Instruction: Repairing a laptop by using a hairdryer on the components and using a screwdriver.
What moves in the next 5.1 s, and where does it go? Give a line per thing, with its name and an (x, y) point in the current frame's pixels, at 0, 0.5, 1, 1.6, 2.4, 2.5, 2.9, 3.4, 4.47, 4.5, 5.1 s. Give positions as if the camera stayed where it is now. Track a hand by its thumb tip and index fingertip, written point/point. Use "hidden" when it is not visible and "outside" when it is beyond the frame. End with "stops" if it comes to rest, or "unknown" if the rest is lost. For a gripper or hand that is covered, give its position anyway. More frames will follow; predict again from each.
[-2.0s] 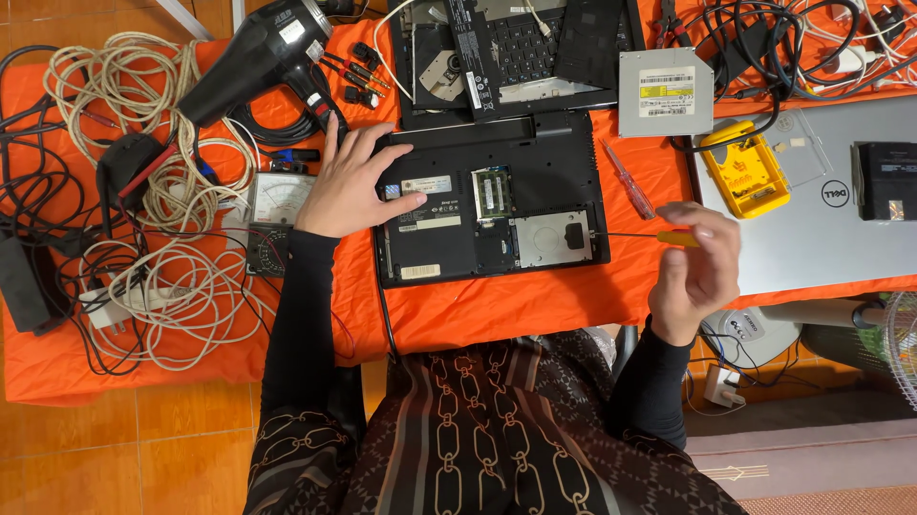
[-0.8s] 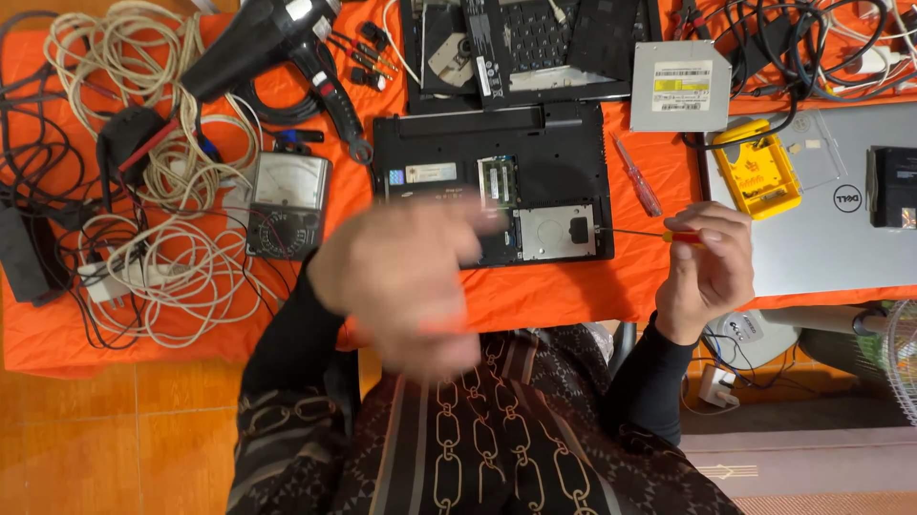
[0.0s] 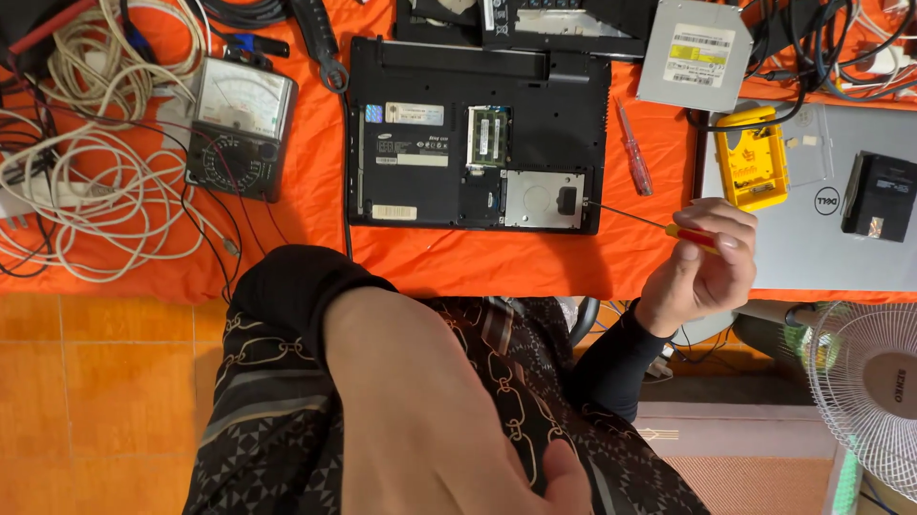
yellow and red handled screwdriver: (671, 229) (673, 227) (676, 227) (695, 210) (698, 207) (699, 207) (699, 207) (699, 209) (692, 211) (694, 211) (699, 206)
left hand: outside/(491, 460) (544, 461)/(508, 424) outside (427, 16)/outside (438, 31)/outside (438, 33)/outside (426, 28)/outside (427, 37)/outside outside/(395, 4) outside/(390, 9) outside
right hand: (681, 244)/(722, 229) (683, 242)/(728, 226) (686, 237)/(724, 223) (710, 217)/(749, 206) (711, 217)/(769, 199) (711, 214)/(767, 197) (713, 218)/(770, 197) (726, 229)/(782, 199) (711, 222)/(755, 205) (717, 221)/(757, 203) (713, 219)/(767, 200)

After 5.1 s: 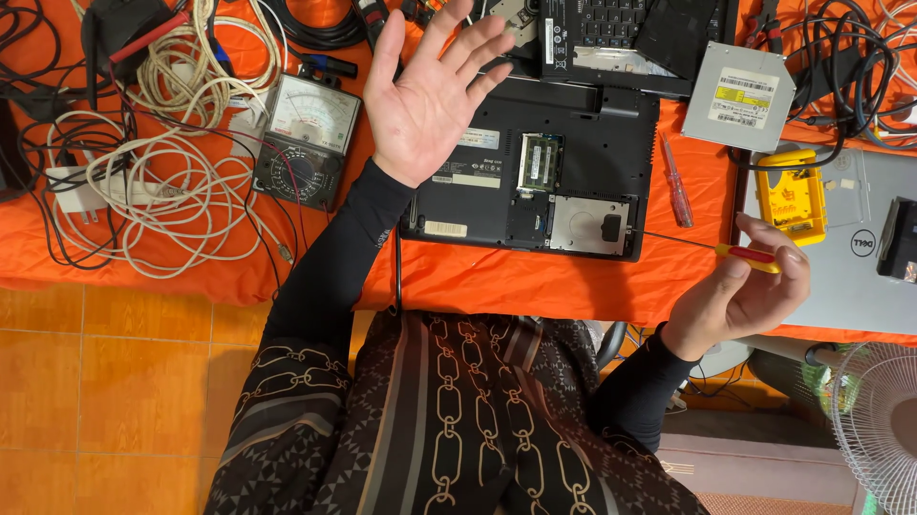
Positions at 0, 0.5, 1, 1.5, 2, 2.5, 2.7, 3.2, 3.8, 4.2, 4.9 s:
left hand: (387, 22)/(466, 15) (389, 22)/(475, 2) (396, 22)/(428, 84) (396, 19)/(438, 63) (414, 24)/(450, 59) (490, 67)/(492, 84) (504, 77)/(499, 85) (508, 84)/(508, 84) (509, 88)/(508, 88) stops
right hand: (733, 263)/(785, 249) (733, 261)/(790, 248) (752, 258)/(798, 240) (741, 251)/(786, 239) (746, 245)/(787, 240) (745, 243)/(788, 231) (731, 243)/(775, 236) (732, 239)/(767, 230) (702, 241)/(746, 234) (720, 242)/(755, 229) (717, 241)/(755, 227)

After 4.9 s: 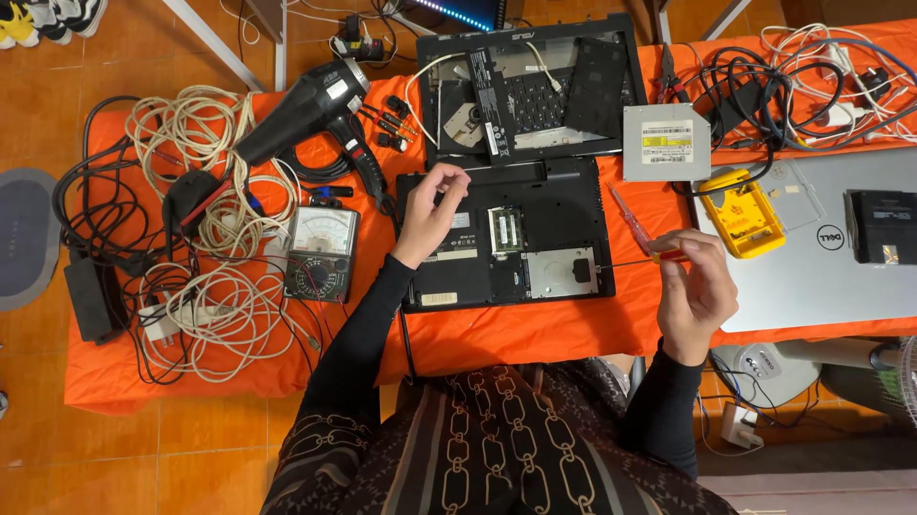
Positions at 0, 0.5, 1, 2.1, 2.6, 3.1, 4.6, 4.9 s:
right hand: (665, 258)/(684, 239) (667, 261)/(689, 243) (656, 272)/(681, 255) (657, 265)/(676, 251) (656, 261)/(672, 249) (666, 260)/(679, 240) (653, 267)/(672, 255) (651, 267)/(671, 258)

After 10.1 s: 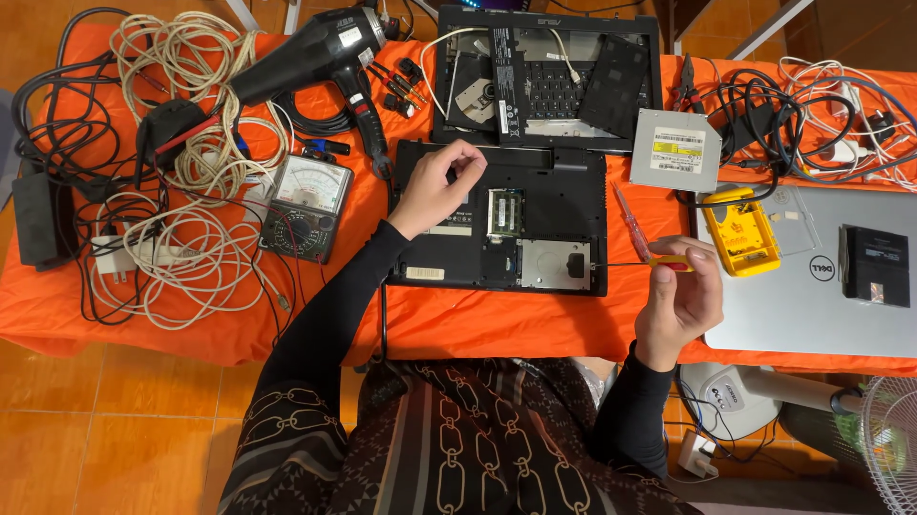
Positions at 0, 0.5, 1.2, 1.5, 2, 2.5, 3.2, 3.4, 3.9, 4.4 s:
right hand: (657, 267)/(690, 247) (660, 269)/(691, 247) (662, 258)/(676, 237) (665, 253)/(670, 239) (668, 254)/(675, 239) (669, 258)/(673, 242) stops

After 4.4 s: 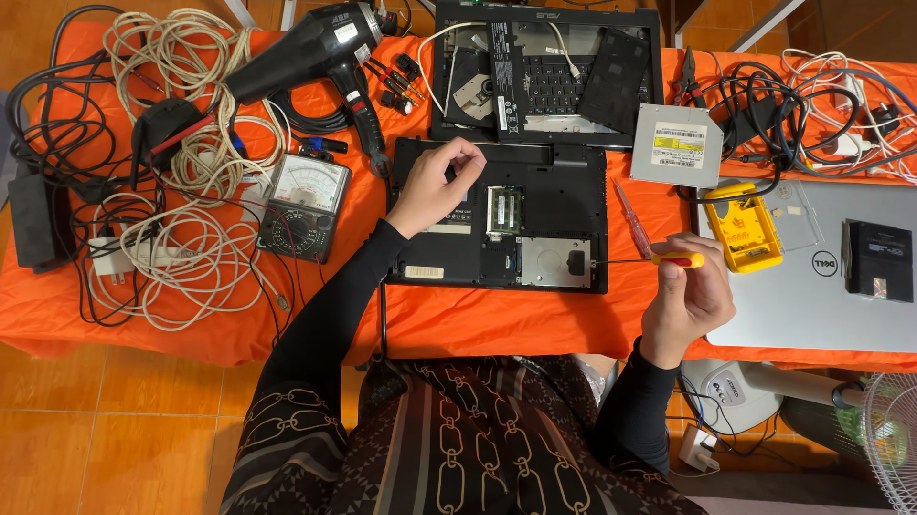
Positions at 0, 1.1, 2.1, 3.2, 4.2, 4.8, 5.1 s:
right hand: (667, 256)/(670, 242) (661, 251)/(664, 238) (666, 251)/(667, 239) (662, 248)/(662, 243) (674, 257)/(696, 239) stops

